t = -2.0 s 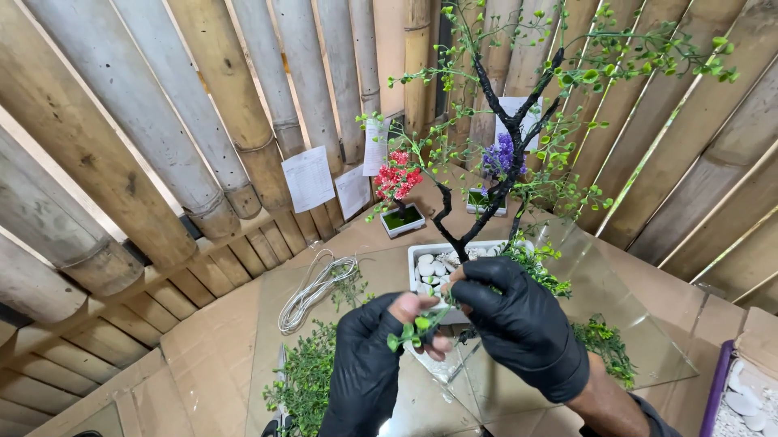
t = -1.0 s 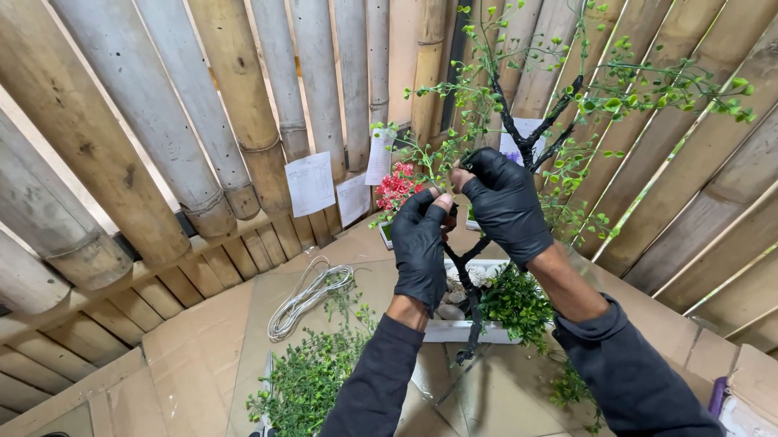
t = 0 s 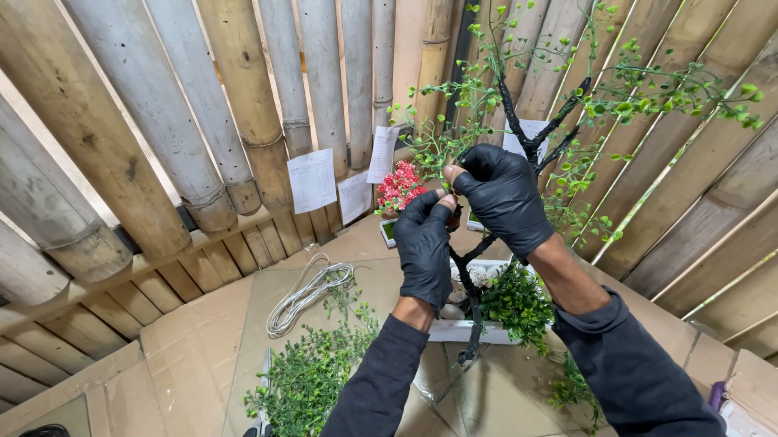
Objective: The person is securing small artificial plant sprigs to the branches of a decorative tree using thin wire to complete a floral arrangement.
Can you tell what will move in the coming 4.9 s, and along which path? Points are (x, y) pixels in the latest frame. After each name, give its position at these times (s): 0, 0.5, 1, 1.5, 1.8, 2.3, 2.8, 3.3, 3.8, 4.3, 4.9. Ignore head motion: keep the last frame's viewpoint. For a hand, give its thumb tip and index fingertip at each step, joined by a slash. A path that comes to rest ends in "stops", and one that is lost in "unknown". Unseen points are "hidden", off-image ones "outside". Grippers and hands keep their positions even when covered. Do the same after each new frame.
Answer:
green artificial leaf sprig: (435, 152) (436, 148) (442, 149) (443, 149) (445, 149) (448, 149) (449, 151) (448, 151) (450, 158) stops
left hand: (451, 192)/(444, 187) (451, 192)/(442, 186) (451, 196)/(443, 189) (451, 196)/(443, 189) (451, 195)/(444, 188) (451, 197)/(445, 190) (453, 197)/(444, 191) (454, 197)/(443, 188) (440, 231)/(431, 214) (321, 352)/(322, 336) (342, 383)/(345, 372)
right hand: (447, 165)/(456, 173) (448, 167)/(457, 175) (447, 178)/(452, 181) (444, 182)/(448, 180) (445, 178)/(446, 183) (446, 180)/(450, 188) (448, 180)/(453, 187) (449, 176)/(453, 182) (491, 218)/(488, 209) outside outside

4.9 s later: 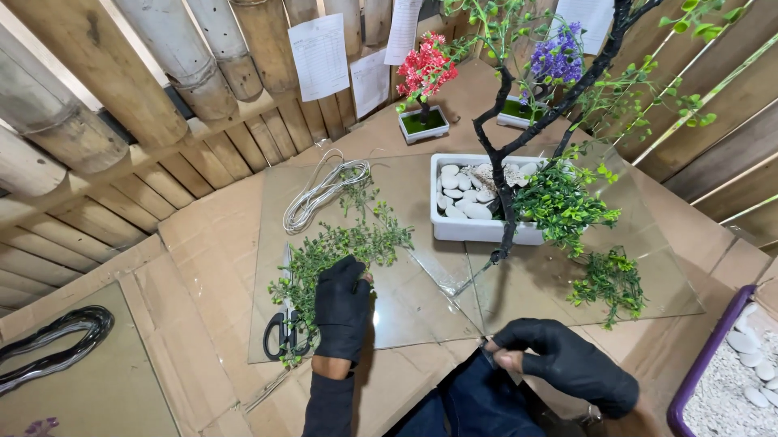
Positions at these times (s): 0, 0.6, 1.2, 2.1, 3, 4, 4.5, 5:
green artificial leaf sprig: hidden (389, 230) (389, 228) (394, 231) (396, 212) (385, 219) (360, 215) (340, 226)
left hand: (363, 277)/(366, 267) (387, 281)/(390, 251) (391, 269)/(388, 242) (382, 277)/(380, 236) (342, 245)/(348, 208) (382, 238)/(381, 221) (386, 246)/(385, 233) (394, 242)/(390, 235)
right hand: (499, 357)/(487, 354) (400, 258)/(399, 252) (409, 261)/(406, 256) (420, 263)/(418, 264) (420, 248)/(417, 239) (402, 244)/(398, 237) (399, 246)/(395, 237) (420, 255)/(419, 234)

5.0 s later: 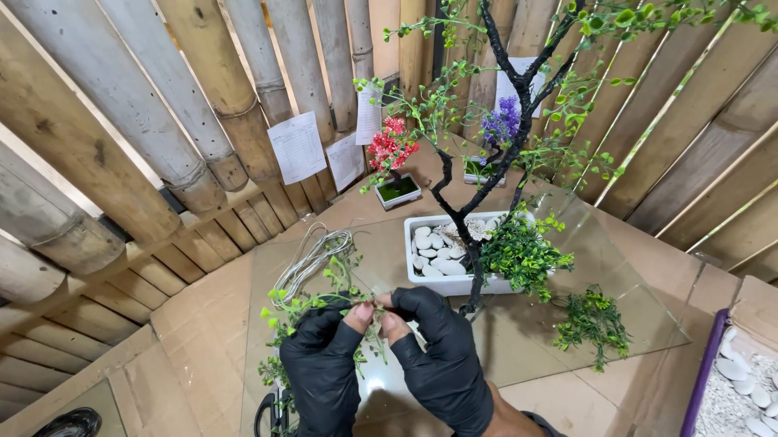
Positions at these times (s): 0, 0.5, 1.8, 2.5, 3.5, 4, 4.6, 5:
green artificial leaf sprig: (316, 300) (347, 258) (371, 208) (373, 161) stops
left hand: (368, 309)/(365, 302) (393, 273)/(395, 271) (432, 225)/(419, 223) (426, 152)/(424, 158) (426, 154)/(424, 157) (428, 154)/(428, 157) (433, 149)/(425, 153) (433, 150)/(424, 151)
right hand: (389, 318)/(387, 299) (415, 289)/(421, 273) (451, 225)/(446, 214) (450, 152)/(451, 145) (443, 153)/(449, 148) (442, 151)/(448, 147) stops

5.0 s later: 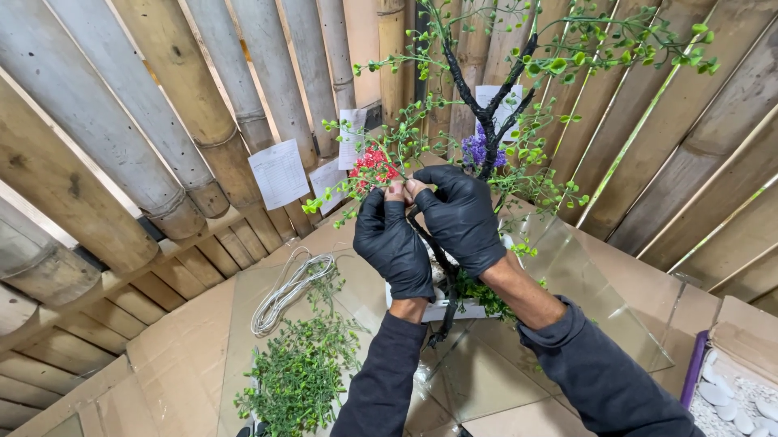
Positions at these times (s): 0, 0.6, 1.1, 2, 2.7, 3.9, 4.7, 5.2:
green artificial leaf sprig: (348, 188) (349, 191) (351, 193) (363, 206) (355, 214) stops
green artificial leaf sprig: hidden hidden hidden hidden hidden (349, 340) (360, 338) (330, 342)
left hand: (396, 181)/(389, 182) (397, 183)/(390, 185) (403, 183)/(392, 186) (406, 194)/(397, 193) (319, 309)/(318, 298) (343, 377)/(346, 358) (332, 370)/(333, 344) (346, 370)/(342, 353)
right hand: (407, 178)/(414, 172) (408, 175)/(414, 170) (408, 173)/(412, 167) (419, 179)/(417, 167) (511, 313)/(493, 285) (367, 384)/(373, 387) (377, 371)/(371, 368) (350, 375)/(341, 365)

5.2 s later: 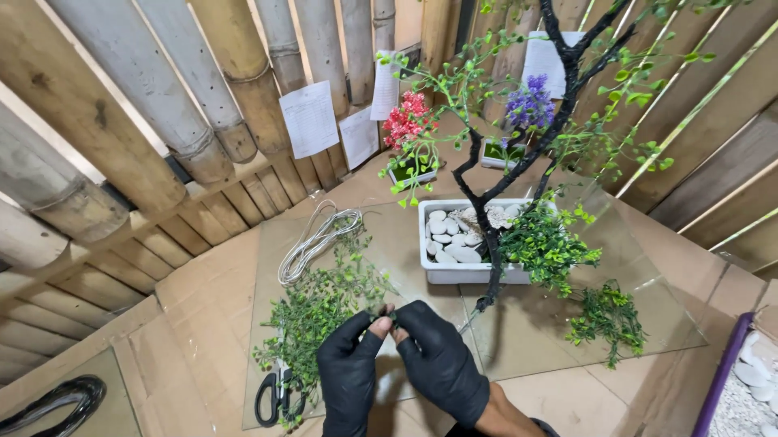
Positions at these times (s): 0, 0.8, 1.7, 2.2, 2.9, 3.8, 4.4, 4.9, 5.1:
green artificial leaf sprig: (372, 295) (413, 323) (401, 301) (415, 283) (419, 288) (420, 303) (466, 364) (422, 306) (425, 292)
left hand: (388, 323)/(383, 306) (426, 355)/(431, 319) (437, 339)/(443, 345) (459, 313)/(457, 299) (464, 319)/(464, 308) (498, 326)/(479, 307) (501, 333)/(488, 310) (473, 297)/(475, 286) (467, 263)/(467, 248)
right hand: (396, 329)/(385, 318) (471, 351)/(447, 336) (502, 345)/(505, 339) (516, 331)/(513, 304) (517, 334)/(513, 320) (517, 326)/(517, 311) (516, 325)/(517, 308) (526, 306)/(518, 285) (537, 297)/(535, 270)

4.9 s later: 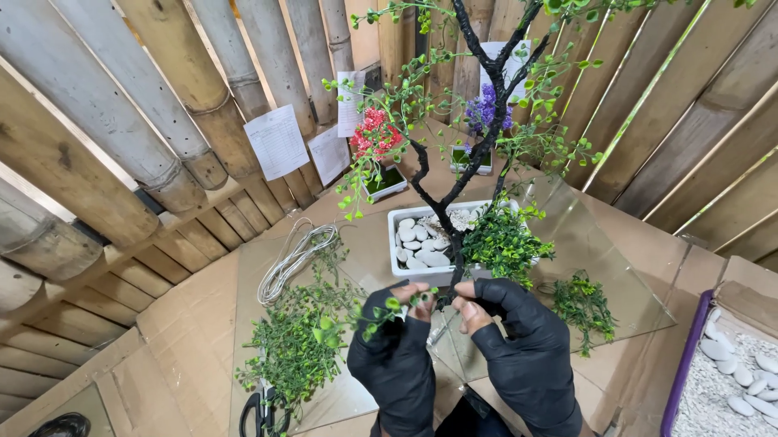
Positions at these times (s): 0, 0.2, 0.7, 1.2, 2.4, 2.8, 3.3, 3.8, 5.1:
green artificial leaf sprig: (374, 314) (375, 300) (380, 215) (382, 201) (382, 193) (381, 195) (380, 197) (380, 198) (395, 199)
left hand: (418, 301)/(419, 291) (405, 270)/(405, 256) (416, 187)/(406, 175) (413, 181)/(404, 171) (401, 183)/(374, 179) (403, 185)/(378, 178) (404, 192)/(381, 180) (399, 194)/(375, 184) (391, 184)/(367, 174)
right hand: (469, 306)/(462, 286) (480, 296)/(478, 270) (465, 193)/(469, 168) (437, 160)/(435, 141) (429, 157)/(426, 142) stops

